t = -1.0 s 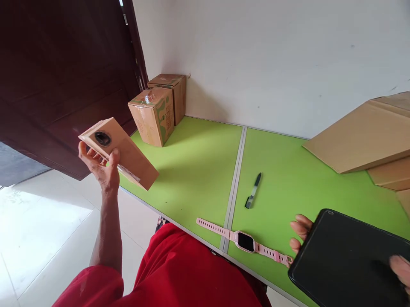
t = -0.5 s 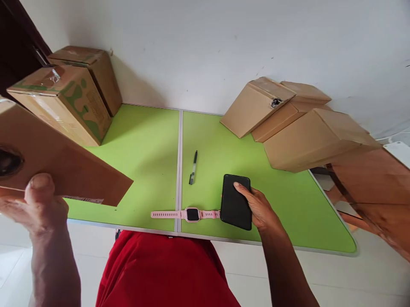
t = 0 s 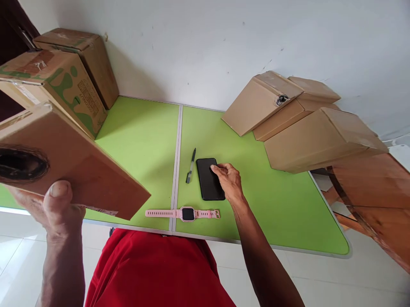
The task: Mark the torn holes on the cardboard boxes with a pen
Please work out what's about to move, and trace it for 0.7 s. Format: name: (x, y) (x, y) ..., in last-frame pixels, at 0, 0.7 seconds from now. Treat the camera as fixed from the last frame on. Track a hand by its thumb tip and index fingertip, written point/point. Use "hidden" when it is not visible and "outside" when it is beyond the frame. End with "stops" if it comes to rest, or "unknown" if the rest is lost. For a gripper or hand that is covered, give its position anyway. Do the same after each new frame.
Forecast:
slim cardboard box with a circled round hole: (70, 166) (147, 189)
black smartphone: (210, 179) (196, 195)
left hand: (74, 190)/outside (125, 177)/(115, 147)
right hand: (209, 163)/(214, 167) (170, 168)/(172, 158)

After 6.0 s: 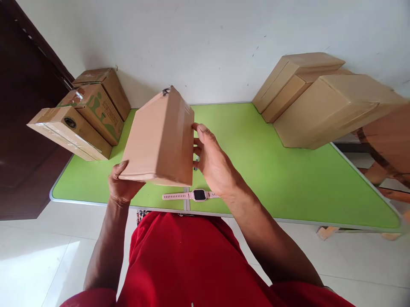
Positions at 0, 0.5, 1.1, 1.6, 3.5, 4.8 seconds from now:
cardboard box with a torn corner hole: (160, 141) (162, 158) (168, 197) (175, 202) (177, 197) (168, 198)
left hand: (125, 159)/(138, 154) (146, 193)/(147, 170) (137, 173)/(139, 154) (168, 172)/(166, 164) (175, 181)/(178, 159) (151, 183)/(149, 156)
right hand: (198, 122)/(186, 128) (184, 153)/(189, 135) (184, 202)/(185, 158) (190, 196)/(192, 165) unknown

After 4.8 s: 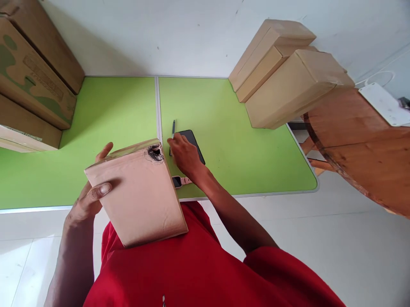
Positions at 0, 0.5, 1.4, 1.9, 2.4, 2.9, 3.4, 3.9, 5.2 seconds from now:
black smartphone: (192, 145) (192, 145) (192, 145) (192, 145) (192, 145) (187, 148) (186, 149) (240, 152) (200, 189)
black and clear pen: (172, 136) (166, 127) (200, 148) (230, 142) (170, 140) (167, 144) stops
right hand: (176, 149)/(167, 148) (175, 124)/(168, 128) (185, 148)/(178, 151) (214, 139)/(205, 144) (173, 147)/(164, 149) (183, 153)/(191, 143) (184, 158)/(190, 155) (254, 151)/(218, 143) (221, 164)/(185, 177)

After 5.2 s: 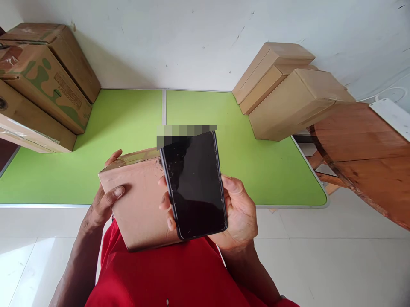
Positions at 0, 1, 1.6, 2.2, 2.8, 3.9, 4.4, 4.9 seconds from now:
black smartphone: (193, 185) (201, 160) stops
cardboard box with a torn corner hole: (142, 201) (140, 197) (128, 200) (116, 154) (43, 159) (17, 165) (14, 157) (14, 157)
left hand: (121, 185)/(118, 153) (119, 189)/(113, 149) (104, 189)/(98, 152) (146, 167)/(77, 131) (112, 176)/(17, 174) (71, 183)/(27, 189) (64, 169)/(28, 174) (131, 149)/(93, 129)
right hand: (217, 169)/(184, 178) (205, 155)/(205, 159) (200, 160)/(205, 159) (143, 180)/(169, 136) (96, 184)/(95, 142) (81, 166)/(68, 159) (99, 159)/(97, 157) unknown

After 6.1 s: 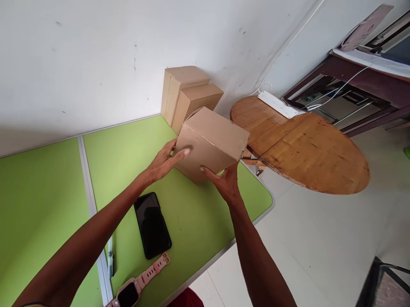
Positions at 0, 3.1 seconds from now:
left hand: (189, 148)/(187, 141) outside
right hand: (198, 166)/(224, 142) outside/(104, 270)

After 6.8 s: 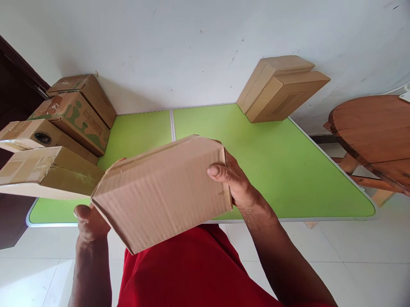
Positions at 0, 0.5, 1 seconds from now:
plain cardboard box: (163, 192) (156, 180) (164, 184)
left hand: (78, 203)/(116, 163) (98, 182)/(111, 179) unknown
right hand: (203, 168)/(194, 146) (213, 171)/(197, 141) (222, 187)/(212, 145)

